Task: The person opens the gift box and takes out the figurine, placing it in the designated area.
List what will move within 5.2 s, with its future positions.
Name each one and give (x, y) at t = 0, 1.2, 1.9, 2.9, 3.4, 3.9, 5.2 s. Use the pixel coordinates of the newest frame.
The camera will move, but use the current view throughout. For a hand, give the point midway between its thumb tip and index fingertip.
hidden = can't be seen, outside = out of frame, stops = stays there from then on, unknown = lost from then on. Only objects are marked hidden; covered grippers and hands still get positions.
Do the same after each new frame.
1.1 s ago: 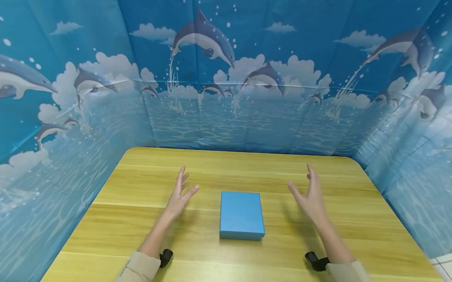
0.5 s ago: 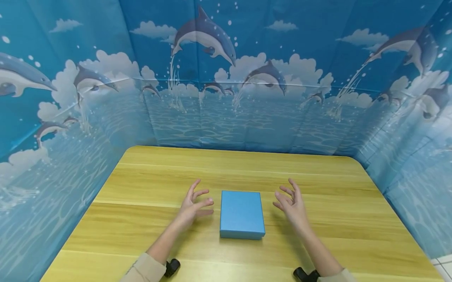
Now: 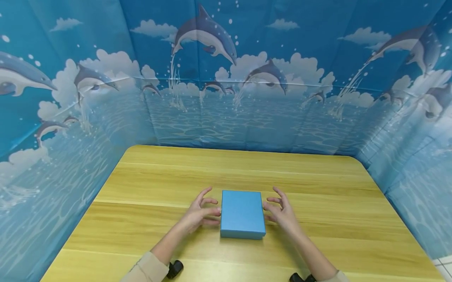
blue gift box lid: (242, 212) (242, 212) (242, 212) (242, 204) (236, 197) (231, 190) (208, 196)
left hand: (222, 199) (230, 207) (230, 206) (228, 201) (222, 194) (217, 192) (194, 194)
right hand: (275, 196) (267, 206) (268, 205) (268, 197) (263, 190) (259, 186) (237, 194)

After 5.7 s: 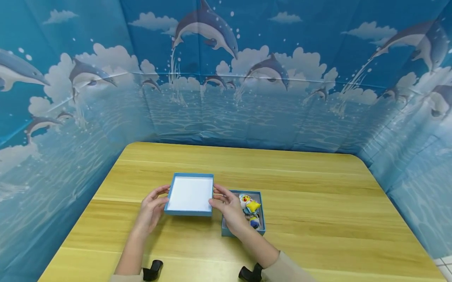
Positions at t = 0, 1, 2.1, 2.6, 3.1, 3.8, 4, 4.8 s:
blue gift box lid: (190, 194) (173, 204) stops
left hand: (177, 193) (161, 200) (163, 195) (164, 201) (162, 193) (189, 188) (202, 189) (226, 196)
right hand: (218, 192) (200, 203) (198, 200) (199, 205) (201, 197) (239, 185) (243, 186) (247, 196)

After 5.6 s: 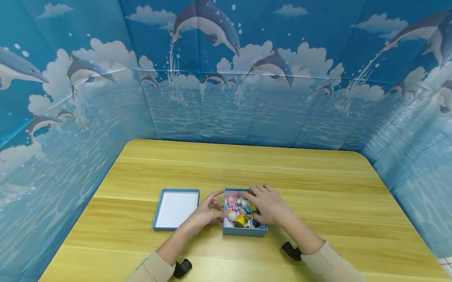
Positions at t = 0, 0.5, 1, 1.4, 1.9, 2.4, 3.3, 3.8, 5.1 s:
yellow figurine with white hood: (249, 204) (248, 205) (249, 205) (249, 205) (250, 202) (266, 190) (279, 192) stops
right hand: (252, 204) (253, 204) (252, 205) (251, 206) (253, 202) (268, 189) (283, 191) (284, 192) (285, 194)

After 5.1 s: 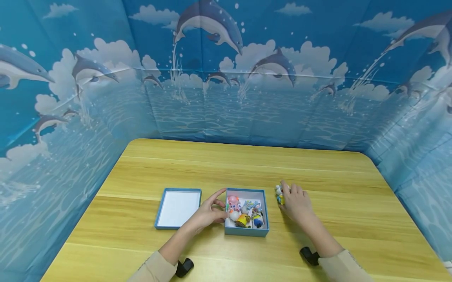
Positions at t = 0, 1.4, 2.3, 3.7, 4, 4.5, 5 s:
right hand: (287, 194) (289, 194) (253, 200) (237, 210) (237, 213) stops

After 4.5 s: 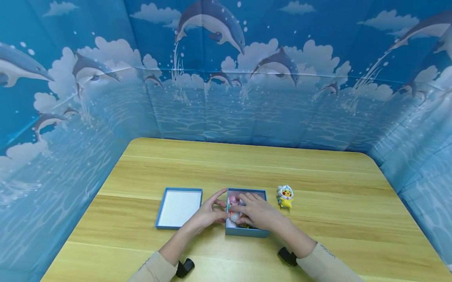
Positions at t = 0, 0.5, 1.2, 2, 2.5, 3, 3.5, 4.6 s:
small white and orange figurine: (235, 215) (236, 215) (236, 213) (241, 207) (247, 203) (254, 199) (265, 195) (302, 195)
right hand: (240, 216) (239, 216) (239, 213) (245, 208) (252, 203) (259, 199) (269, 196) (306, 193)

